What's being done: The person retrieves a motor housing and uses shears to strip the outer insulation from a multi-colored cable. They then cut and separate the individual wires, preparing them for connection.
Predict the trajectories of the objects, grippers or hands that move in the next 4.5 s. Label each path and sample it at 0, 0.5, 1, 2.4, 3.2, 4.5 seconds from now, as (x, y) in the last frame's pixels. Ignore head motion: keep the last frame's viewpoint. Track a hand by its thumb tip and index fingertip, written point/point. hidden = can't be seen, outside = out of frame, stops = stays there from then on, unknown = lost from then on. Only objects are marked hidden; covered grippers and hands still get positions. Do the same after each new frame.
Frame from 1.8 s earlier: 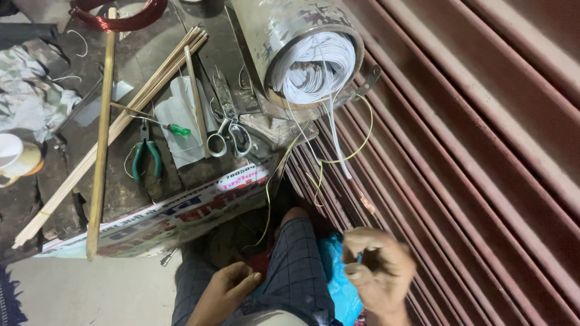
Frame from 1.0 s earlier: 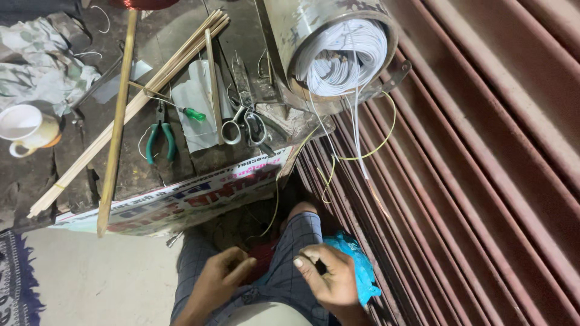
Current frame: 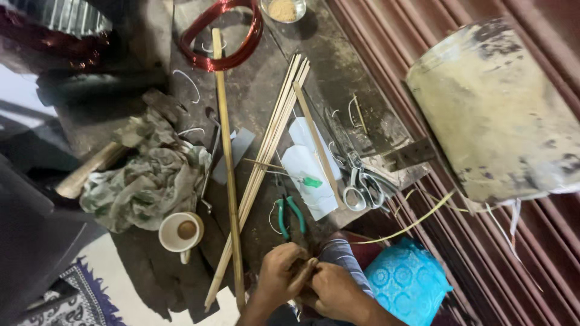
cylindrical motor stator with white windings: (494, 113) (494, 113) (494, 113) (491, 124) (489, 133) hidden
left hand: (313, 260)/(304, 256) (308, 256)/(302, 253) (321, 261)/(316, 255) (322, 262)/(314, 252) (310, 258)/(303, 253) (319, 272)/(312, 269)
right hand: (303, 296)/(306, 285) outside outside (573, 166)/outside (481, 183)/(513, 157) outside

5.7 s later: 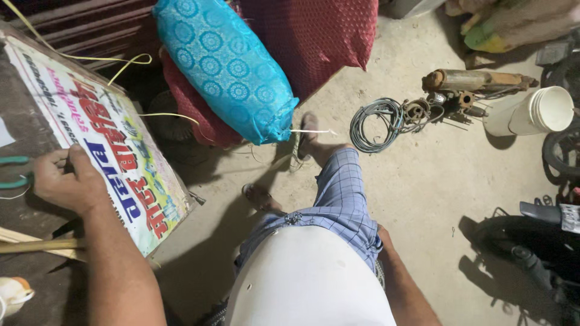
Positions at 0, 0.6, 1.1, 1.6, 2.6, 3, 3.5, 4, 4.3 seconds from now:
left hand: (73, 148)/(69, 147) (77, 151)/(78, 151) (81, 150)/(80, 153) (173, 152)/(166, 154) (436, 129)/(425, 127) (443, 123)/(430, 119) (428, 121)/(427, 113) (411, 122)/(404, 117) (406, 126)/(398, 121)
right hand: (367, 211)/(355, 215) (366, 226)/(365, 220) (366, 225)/(365, 219) (408, 222)/(408, 221) (492, 165)/(488, 169) (480, 118)/(479, 123) (444, 95)/(444, 93) (434, 85)/(432, 88) (435, 90)/(436, 96)

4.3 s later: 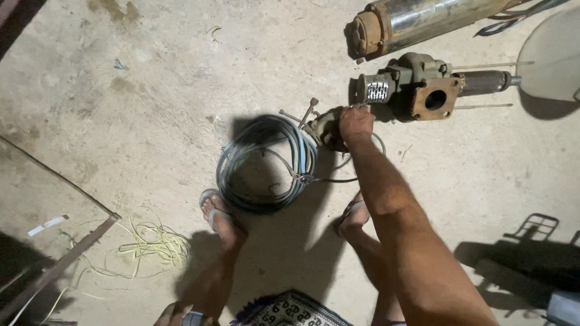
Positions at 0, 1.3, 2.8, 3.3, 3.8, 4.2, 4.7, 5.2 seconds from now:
round metal motor housing: (332, 129) (363, 321) outside outside outside outside outside outside
coiled grey-blue cable: (266, 165) (249, 212) outside outside outside outside outside outside
left hand: (208, 309)/(193, 291) outside outside outside outside outside outside outside
right hand: (339, 96)/(350, 103) outside outside outside outside outside outside outside

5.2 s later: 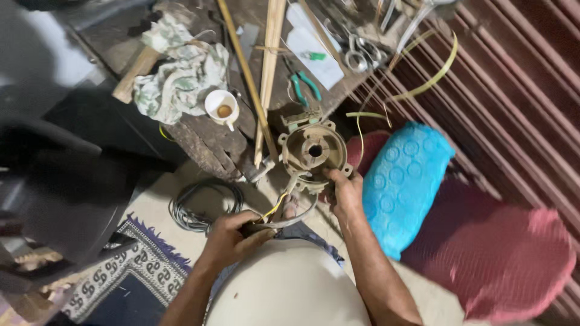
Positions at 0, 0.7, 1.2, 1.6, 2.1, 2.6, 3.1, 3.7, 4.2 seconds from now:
round metal motor housing: (314, 151) (292, 101) (297, 102) (303, 105) (303, 107) (304, 116) (302, 118) (300, 116) (298, 115)
coiled grey-blue cable: (206, 205) (186, 189) (184, 173) stops
white tea cup: (221, 107) (221, 107) (218, 108) (121, 30) (118, 17) stops
long bamboo stick: (246, 77) (246, 77) (246, 77) (246, 77) (246, 77) (246, 77) (238, 70) (234, 65) (233, 60)
left hand: (270, 236)/(264, 227) (249, 165)/(234, 158) (236, 117)/(212, 88) (151, 43)/(109, 3) (143, 30)/outside (252, 111)/(255, 86) (249, 110)/(251, 91) (253, 81)/(243, 63) (254, 69)/(245, 52)
right hand: (328, 171)/(329, 169) (307, 112)/(309, 105) (314, 112)/(320, 105) (319, 113)/(326, 110) (319, 118)/(322, 115) (316, 136)/(323, 133) (317, 135)/(324, 131) (315, 132)/(321, 127) (314, 129)/(319, 127)

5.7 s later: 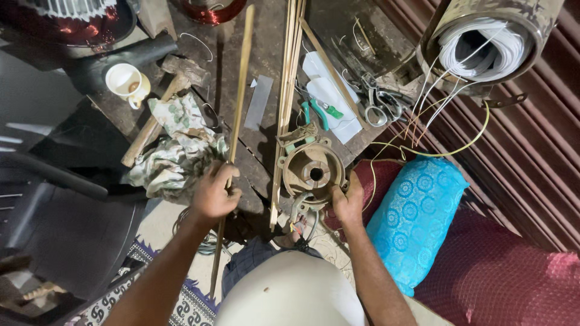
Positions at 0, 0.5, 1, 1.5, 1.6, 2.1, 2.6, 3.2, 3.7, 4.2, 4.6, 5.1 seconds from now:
round metal motor housing: (312, 171) (312, 171) (313, 173) (314, 175) (314, 175) (313, 175) (313, 178) (311, 179) (311, 178) (298, 148) stops
long bamboo stick: (233, 149) (215, 98) (187, 60) (182, 91) stops
bundle of thin wooden sticks: (286, 100) (286, 100) (286, 100) (288, 92) (287, 95) (234, 70) (199, 71) (190, 62) stops
teal-handled pliers: (313, 110) (313, 110) (313, 110) (313, 110) (313, 110) (313, 110) (313, 110) (314, 110) (293, 52) stops
green-handled screwdriver: (332, 110) (332, 110) (332, 110) (332, 110) (332, 110) (332, 110) (332, 110) (332, 110) (329, 46) (327, 49) (327, 49) hidden
white insulation paper: (331, 98) (331, 98) (331, 98) (331, 98) (331, 98) (331, 98) (331, 98) (331, 98) (328, 86) stops
left hand: (236, 186)/(235, 173) (223, 73)/(213, 63) (191, 37)/(183, 17) (296, 115)/(281, 85) (297, 114)/(283, 76) (244, 54)/(228, 28) outside (321, 111)/(336, 83) (304, 57)/(296, 28) (275, 137)/(267, 118) (276, 182)/(273, 163) (275, 197)/(287, 182)
right hand: (335, 185)/(339, 172) (334, 182)/(339, 166) (334, 184)/(339, 168) (335, 186)/(342, 176) (336, 186)/(345, 172) (334, 187)/(341, 175) (335, 189)/(338, 177) (333, 189)/(338, 178) (334, 190)/(342, 176) (321, 159)/(336, 149) (331, 180)/(336, 184) (278, 240)/(276, 220)

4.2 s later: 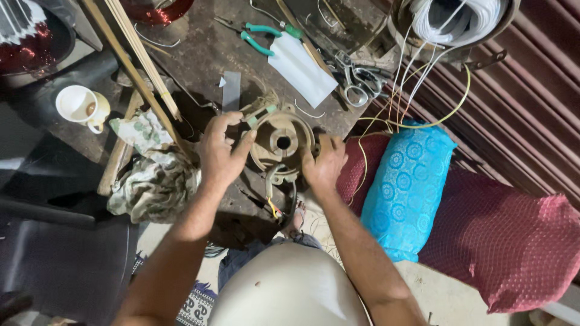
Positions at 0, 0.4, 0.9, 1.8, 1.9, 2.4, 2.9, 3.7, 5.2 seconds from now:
coiled grey-blue cable: (214, 249) (214, 249) (192, 253) outside outside outside outside (330, 260) (346, 246)
left hand: (254, 134)/(241, 117) (263, 181)/(257, 162) (266, 196)/(275, 179) (276, 191)/(275, 162) (280, 190)/(278, 160) (289, 184)/(281, 154) (288, 183)/(276, 152) (283, 162)/(277, 119) (267, 179)/(272, 117)
right hand: (306, 148)/(319, 135) (320, 168)/(326, 170) (277, 236)/(272, 217) (324, 218)/(318, 209) (336, 210)/(329, 204) (327, 224)/(326, 218) (331, 202)/(332, 183) (325, 204)/(327, 192) (321, 217)/(321, 204)

